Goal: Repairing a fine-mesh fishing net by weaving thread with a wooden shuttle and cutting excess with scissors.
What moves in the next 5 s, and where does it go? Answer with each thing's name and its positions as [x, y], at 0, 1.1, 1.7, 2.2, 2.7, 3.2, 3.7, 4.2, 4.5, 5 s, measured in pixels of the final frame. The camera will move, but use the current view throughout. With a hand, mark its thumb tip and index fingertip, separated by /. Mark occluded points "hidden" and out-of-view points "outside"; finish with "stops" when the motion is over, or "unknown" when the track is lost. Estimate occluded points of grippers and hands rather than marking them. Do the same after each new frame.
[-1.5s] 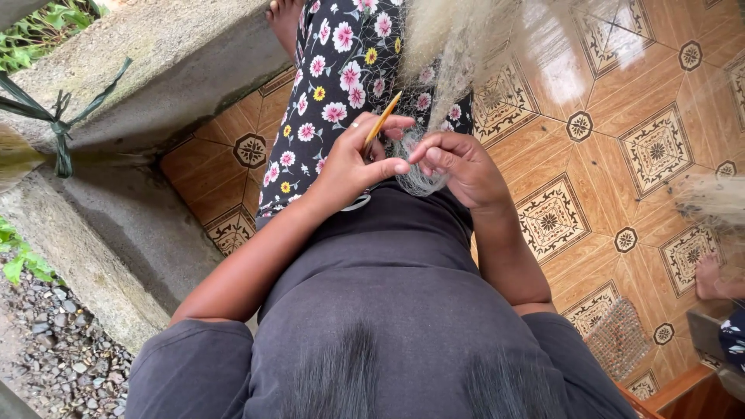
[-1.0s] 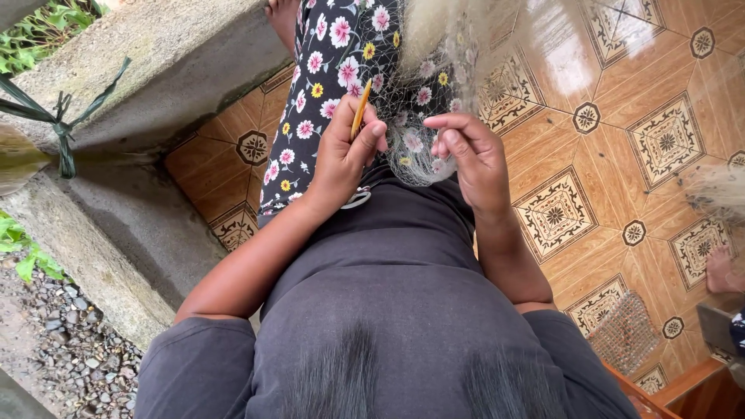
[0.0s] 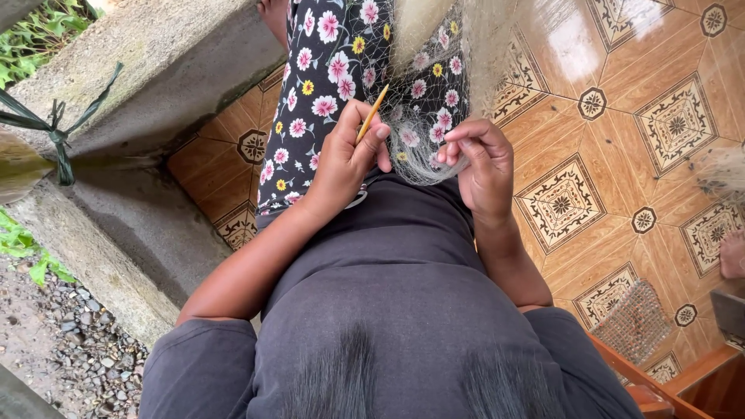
wooden netting shuttle: [369, 118] [370, 122] [354, 115] [341, 103] [345, 109] [354, 113] [343, 112] [340, 111] [340, 110] [335, 107]
left hand: [385, 126]/[383, 131] [383, 128]/[385, 136] [373, 123]/[375, 129] [362, 111]/[365, 118] [365, 117]/[367, 122] [372, 122]/[374, 126] [362, 118]/[364, 123] [360, 116]/[363, 121] [359, 116]/[362, 121] [354, 111]/[356, 118]
right hand: [463, 136]/[449, 138] [464, 142]/[451, 145] [481, 145]/[467, 148] [482, 131]/[466, 133] [485, 125]/[470, 127] [488, 123]/[475, 125] [481, 124]/[462, 132] [475, 119]/[452, 116] [472, 121]/[447, 120] [472, 121]/[450, 123]

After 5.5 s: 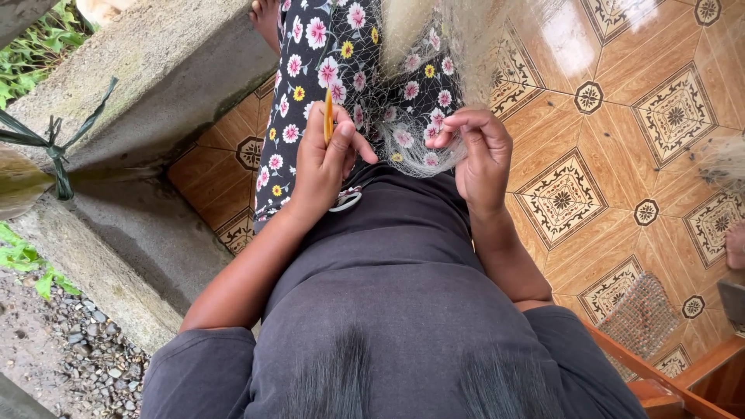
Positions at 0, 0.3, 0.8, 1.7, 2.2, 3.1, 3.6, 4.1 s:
wooden netting shuttle: [328, 122] [347, 147] [321, 93] [335, 86] [357, 90] [380, 108] [343, 94] [322, 88]
left hand: [347, 121]/[349, 128] [364, 143]/[363, 144] [343, 97]/[341, 111] [354, 92]/[351, 106] [373, 101]/[369, 113] [393, 120]/[392, 123] [363, 107]/[364, 112] [342, 98]/[349, 102]
right hand: [468, 120]/[447, 124] [470, 120]/[452, 126] [472, 110]/[462, 111] [475, 117]/[458, 122] [449, 130]/[458, 125] [452, 162]/[440, 158] [467, 138]/[462, 141] [464, 133]/[460, 135]

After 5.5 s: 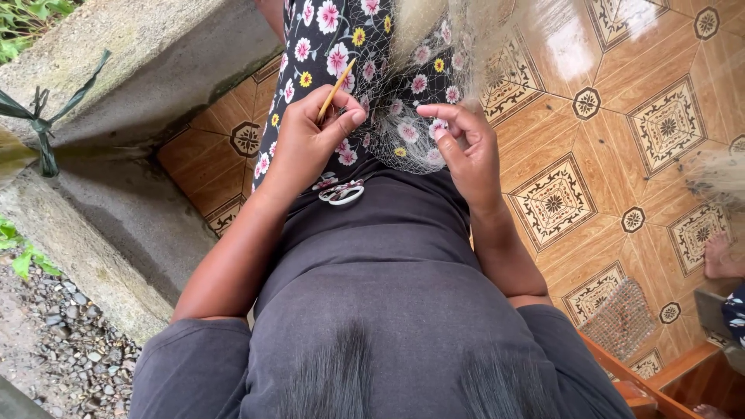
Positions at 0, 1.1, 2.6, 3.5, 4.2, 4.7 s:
wooden netting shuttle: [332, 94] [325, 98] [337, 112] [340, 118] stops
fine-mesh fishing net: [442, 70] [478, 62] [467, 73] stops
left hand: [365, 112]/[361, 111] [353, 111]/[351, 116] [349, 132]/[346, 134] [348, 140]/[347, 140] stops
right hand: [439, 136]/[421, 109] [474, 144]/[476, 118] [481, 153]/[490, 128] [473, 151]/[471, 142] [457, 147]/[457, 135] [463, 157]/[465, 156]

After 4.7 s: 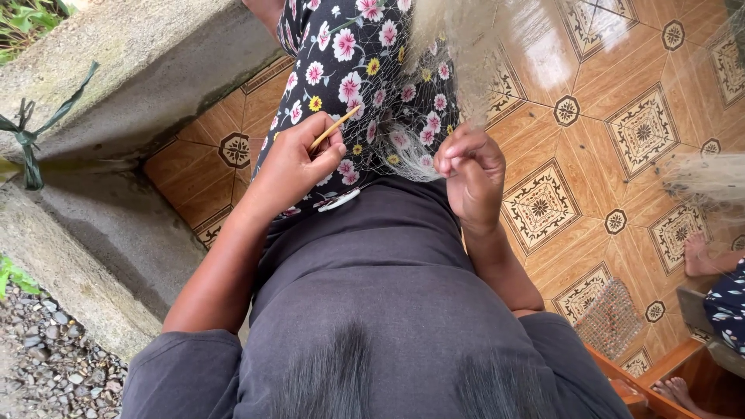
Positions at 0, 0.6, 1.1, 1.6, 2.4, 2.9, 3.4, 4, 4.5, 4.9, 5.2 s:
wooden netting shuttle: [331, 129] [340, 142] [324, 142] [361, 194] [380, 226] [393, 224] [400, 222] [396, 226] [394, 226] [391, 228] [386, 230]
metal scissors: [340, 200] [340, 200] [340, 200] [353, 211] [389, 205] [396, 201] [402, 199] [398, 199] [395, 200] stops
fine-mesh fishing net: [452, 77] [439, 74] [427, 72] [439, 73] [451, 69] [451, 73] [452, 75] stops
left hand: [339, 150]/[336, 151] [347, 162]/[345, 162] [342, 153]/[339, 149] [347, 208]/[334, 203] [372, 235]/[377, 200] [384, 231]/[376, 205] [389, 226]/[381, 204] [377, 224]/[376, 205] [373, 226]/[373, 206] [364, 228]/[367, 207] [364, 230]/[370, 210]
right hand: [449, 161]/[451, 160] [397, 144]/[408, 118] [389, 129]/[394, 122] [417, 151]/[420, 146] [433, 164]/[434, 161] [431, 177]/[436, 174] [432, 182]/[439, 179] [428, 186]/[441, 182] [425, 185]/[441, 181] [425, 182]/[438, 179] [432, 178]/[438, 173]

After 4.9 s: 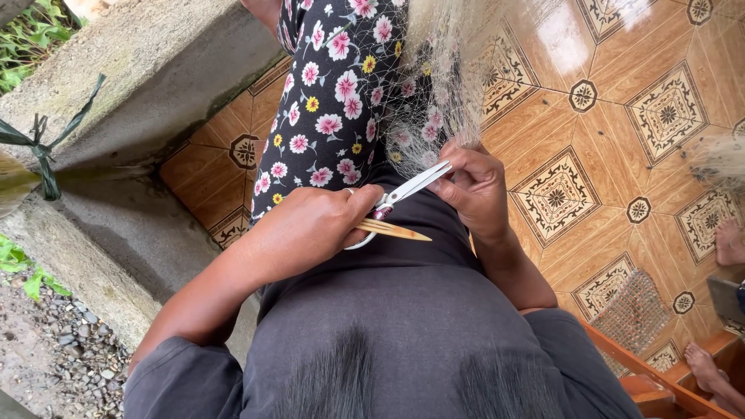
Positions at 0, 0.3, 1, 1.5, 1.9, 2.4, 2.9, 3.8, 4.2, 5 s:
wooden netting shuttle: [389, 229] [384, 232] [389, 174] [397, 183] [401, 182] [387, 159] [374, 210] [386, 200] [385, 199] [361, 202]
metal scissors: [389, 201] [388, 204] [410, 143] [409, 155] [406, 148] [390, 127] [376, 182] [384, 172] [384, 172] [365, 177]
fine-mesh fishing net: [446, 72] [447, 73] [429, 67] [430, 73] [425, 69] [419, 60] [451, 26] [447, 21] [443, 25] [453, 30]
left hand: [362, 230]/[364, 209] [362, 232]/[367, 211] [403, 168]/[414, 143] [390, 175]/[397, 155] [391, 165]/[395, 149] [383, 148]/[385, 134] [362, 205]/[366, 175] [368, 197]/[371, 166] [370, 197]/[373, 169] [343, 209]/[356, 167]
right hand: [424, 181]/[438, 177] [430, 177]/[436, 171] [417, 162]/[424, 154] [409, 174]/[417, 163] [403, 173]/[410, 158] [411, 155]/[409, 151] [430, 140]/[428, 138] [422, 153]/[423, 143] [421, 152]/[426, 147] [437, 132]/[431, 133]

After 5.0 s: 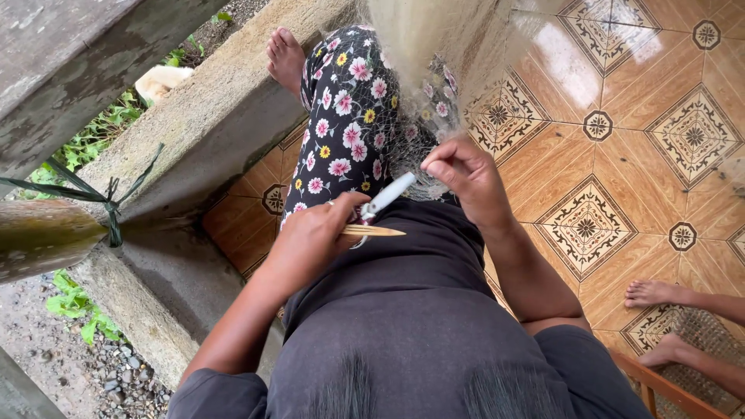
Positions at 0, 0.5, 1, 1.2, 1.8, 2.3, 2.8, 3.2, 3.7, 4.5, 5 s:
wooden netting shuttle: [369, 230] [384, 233] [378, 196] [373, 152] [379, 133] [333, 154] [346, 165] [349, 163] [324, 155] [314, 144] [315, 148]
metal scissors: [371, 208] [366, 225] [359, 219] stops
fine-mesh fishing net: [433, 84] [433, 88] [426, 89] [425, 89] [420, 93] [423, 94] [426, 99] stops
left hand: [354, 238]/[363, 200] [347, 231]/[353, 226] [369, 206]/[370, 195] [375, 159]/[384, 154] [402, 158]/[398, 155] [365, 179]/[358, 179] [374, 191]/[366, 158] [373, 193]/[373, 174] [361, 180]/[351, 173] [336, 150]/[339, 149] [335, 157]/[337, 155]
right hand: [430, 166]/[424, 166] [449, 159]/[429, 141] [452, 160]/[428, 138] [452, 158]/[428, 138] [444, 159]/[423, 136] [449, 157]/[432, 152] [441, 158]/[419, 142] [445, 158]/[424, 157] [446, 156]/[423, 146] [457, 153]/[437, 127] [433, 157]/[424, 151]

